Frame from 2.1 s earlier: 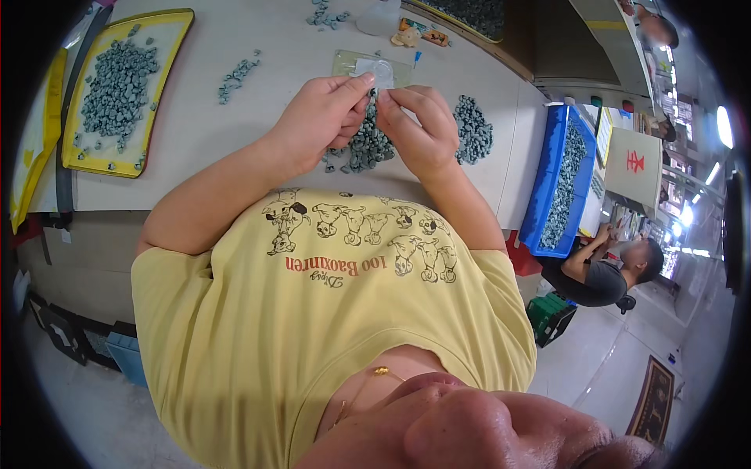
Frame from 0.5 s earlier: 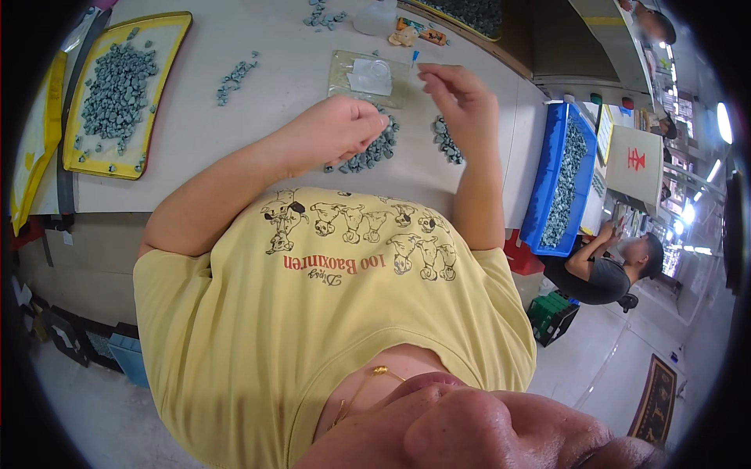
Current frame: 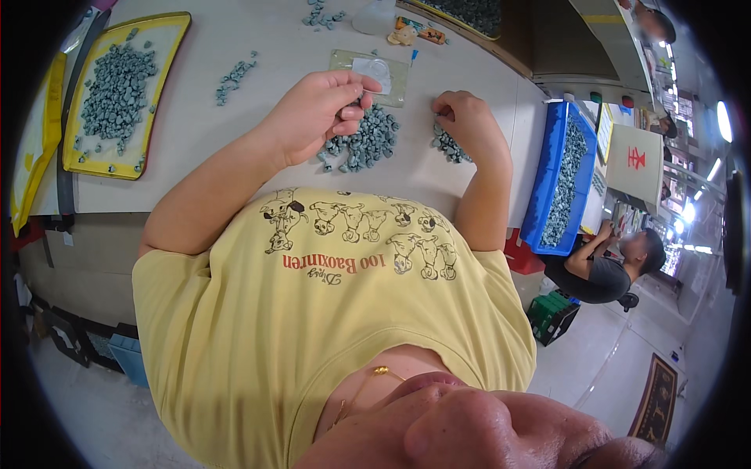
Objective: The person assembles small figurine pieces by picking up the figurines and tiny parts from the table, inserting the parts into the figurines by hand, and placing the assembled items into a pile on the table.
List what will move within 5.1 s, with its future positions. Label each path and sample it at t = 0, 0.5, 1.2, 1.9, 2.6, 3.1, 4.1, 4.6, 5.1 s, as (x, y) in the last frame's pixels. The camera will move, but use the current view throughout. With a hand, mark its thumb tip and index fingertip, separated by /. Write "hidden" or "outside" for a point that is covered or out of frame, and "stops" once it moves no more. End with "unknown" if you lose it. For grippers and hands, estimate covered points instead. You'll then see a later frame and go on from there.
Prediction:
small gray-green figurine: (444, 111) (388, 98) (386, 69) (391, 71) (396, 74) (383, 87) (391, 90) (411, 96) (395, 96)
left hand: (363, 89)/(376, 95) (379, 94)/(386, 115) (361, 95)/(373, 102) (365, 82)/(378, 80) (367, 79)/(376, 83) (368, 74)/(363, 98) (381, 84)/(385, 107) (402, 98)/(402, 116) (386, 89)/(383, 105)
right hand: (443, 118)/(440, 106) (393, 107)/(397, 94) (400, 86)/(394, 72) (397, 79)/(397, 76) (403, 81)/(401, 81) (390, 95)/(392, 90) (398, 96)/(401, 90) (416, 104)/(419, 96) (408, 99)/(406, 79)

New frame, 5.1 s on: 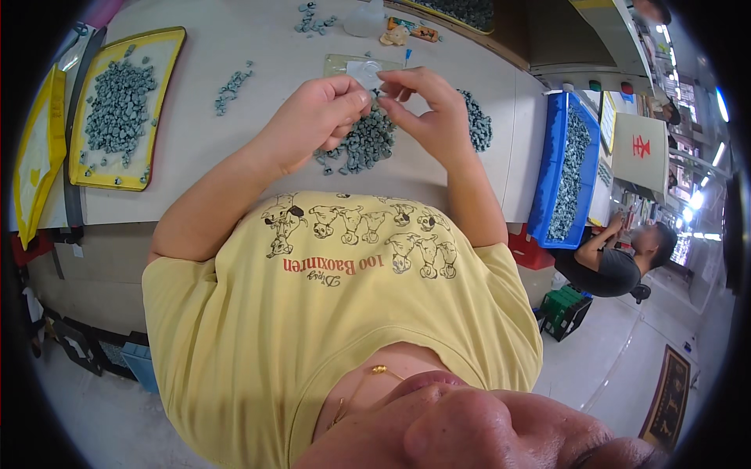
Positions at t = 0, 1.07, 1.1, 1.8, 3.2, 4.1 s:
small gray-green figurine: hidden (397, 107) (392, 110) (375, 103) (378, 70) (385, 74)
left hand: (365, 91)/(363, 107) (367, 97)/(382, 107) (370, 100)/(383, 111) (370, 97)/(372, 116) (341, 74)/(354, 71) (350, 71)/(349, 92)
right hand: (390, 99)/(386, 79) (406, 116)/(407, 100) (402, 116)/(404, 100) (381, 108)/(381, 95) (385, 82)/(386, 70) (389, 85)/(393, 80)

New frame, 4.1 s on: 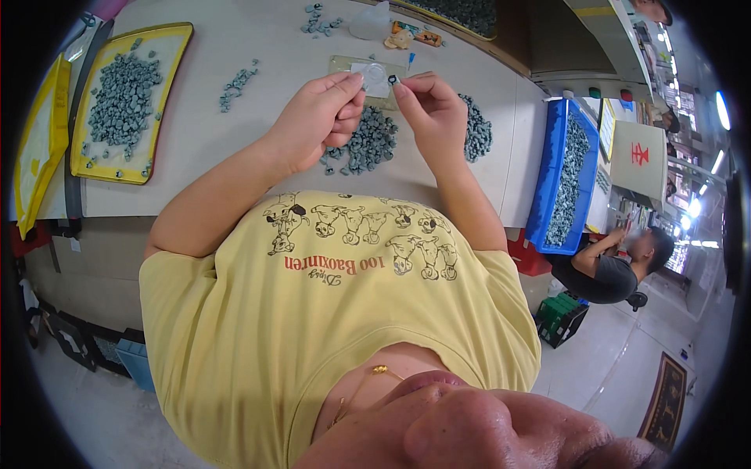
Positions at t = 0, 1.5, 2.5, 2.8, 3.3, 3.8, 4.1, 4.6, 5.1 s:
small gray-green figurine: (392, 80) (376, 98) (385, 93) (386, 99) (387, 98) (389, 98) (386, 103) (387, 103) (390, 108)
left hand: (358, 76)/(356, 97) (362, 83)/(356, 121) (377, 98)/(378, 123) (377, 101)/(376, 127) (373, 96)/(368, 125) (381, 108)/(373, 123) (382, 118)/(372, 128) (373, 100)/(366, 125) (374, 103)/(362, 127)
right hand: (395, 91)/(400, 86) (378, 105)/(387, 106) (394, 102)/(392, 87) (393, 106)/(394, 97) (394, 109)/(399, 100) (395, 111)/(394, 96) (396, 112)/(390, 94) (398, 111)/(394, 96) (411, 102)/(406, 89)

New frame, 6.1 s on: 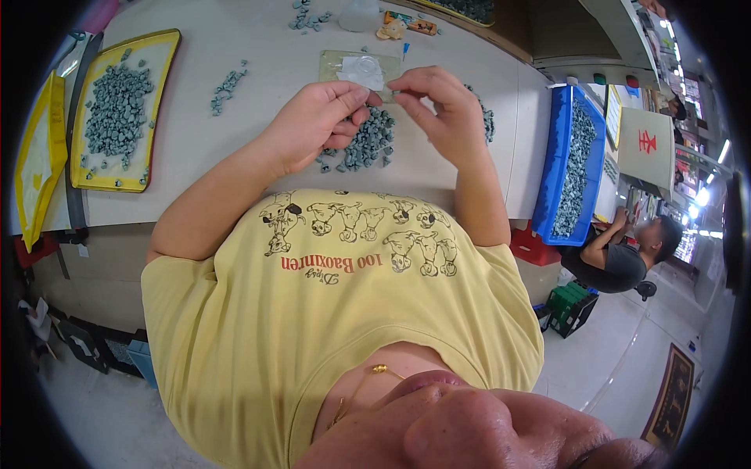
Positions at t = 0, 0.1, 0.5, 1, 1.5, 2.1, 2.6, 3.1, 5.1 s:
small gray-green figurine: (395, 93) (374, 101) (368, 97) (371, 70) (357, 65) (383, 67) (383, 71) (385, 77) (374, 92)
handful of tiny gray-green parts: hidden (348, 119) (339, 114) (328, 109) (316, 103) (322, 104) (322, 112) hidden hidden
left hand: (362, 94)/(374, 104) (365, 95)/(375, 108) (360, 87)/(370, 97) (345, 84)/(362, 88) (329, 75)/(349, 78) (344, 75)/(360, 71) (345, 73)/(352, 78) (346, 69)/(348, 88) (361, 77)/(358, 88)
right hand: (400, 102)/(396, 84) (387, 106)/(384, 89) (383, 107)/(379, 97) (386, 85)/(379, 76) (375, 80)/(365, 67) (389, 78)/(391, 73) (388, 83)/(389, 76) (391, 87)/(393, 81) (379, 104)/(383, 94)

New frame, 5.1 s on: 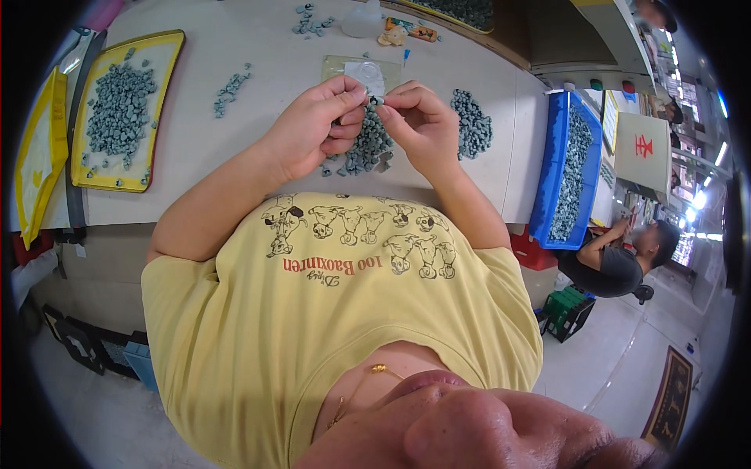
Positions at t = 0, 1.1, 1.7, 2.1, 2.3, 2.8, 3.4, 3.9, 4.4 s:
small gray-green figurine: (374, 102) (381, 105) (378, 107) (376, 101) (374, 101) (378, 100) (398, 105) (402, 108) (404, 98)
left hand: (362, 88)/(359, 99) (368, 99)/(357, 121) (367, 98)/(355, 123) (364, 99)/(363, 121) (364, 101)/(362, 118) (370, 104)/(366, 117) (390, 109)/(385, 129) (395, 111)/(390, 127) (391, 96)/(384, 120)
right hand: (379, 114)/(384, 105) (393, 111)/(396, 106) (386, 116)/(392, 114) (384, 110)/(384, 98) (382, 110)/(380, 102) (386, 112)/(386, 105) (403, 115)/(406, 101) (406, 117)/(408, 108) (407, 107)/(413, 96)

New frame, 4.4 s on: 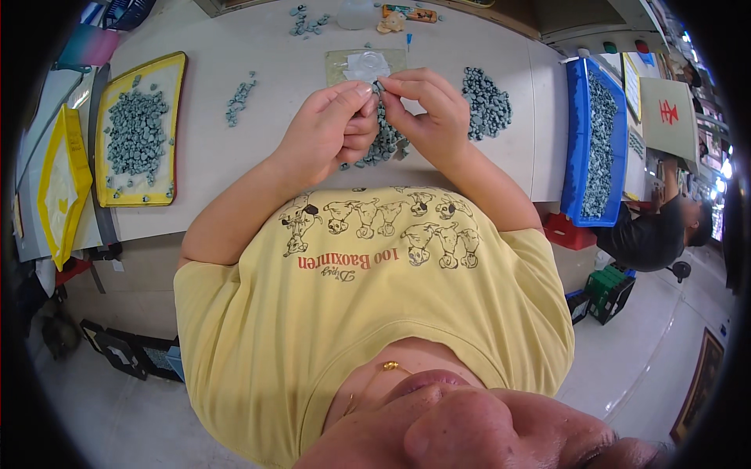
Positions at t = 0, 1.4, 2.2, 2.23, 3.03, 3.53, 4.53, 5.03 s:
small gray-green figurine: hidden (465, 96) (413, 95) (411, 94) (391, 71) (375, 74) (387, 79) (379, 100)
handful of tiny gray-green parts: hidden (375, 104) (388, 118) (388, 118) hidden hidden (344, 119) hidden
left hand: (365, 87)/(361, 112) (382, 79)/(393, 82) (402, 93)/(412, 109) (400, 92)/(411, 107) (362, 88)/(373, 90) (345, 86)/(353, 82) (355, 86)/(357, 105) (361, 89)/(341, 123)
right hand: (386, 95)/(386, 82) (470, 104)/(462, 94) (425, 101)/(425, 88) (423, 101)/(424, 89) (408, 88)/(397, 76) (387, 86)/(384, 76) (394, 88)/(397, 84) (389, 107)/(393, 102)

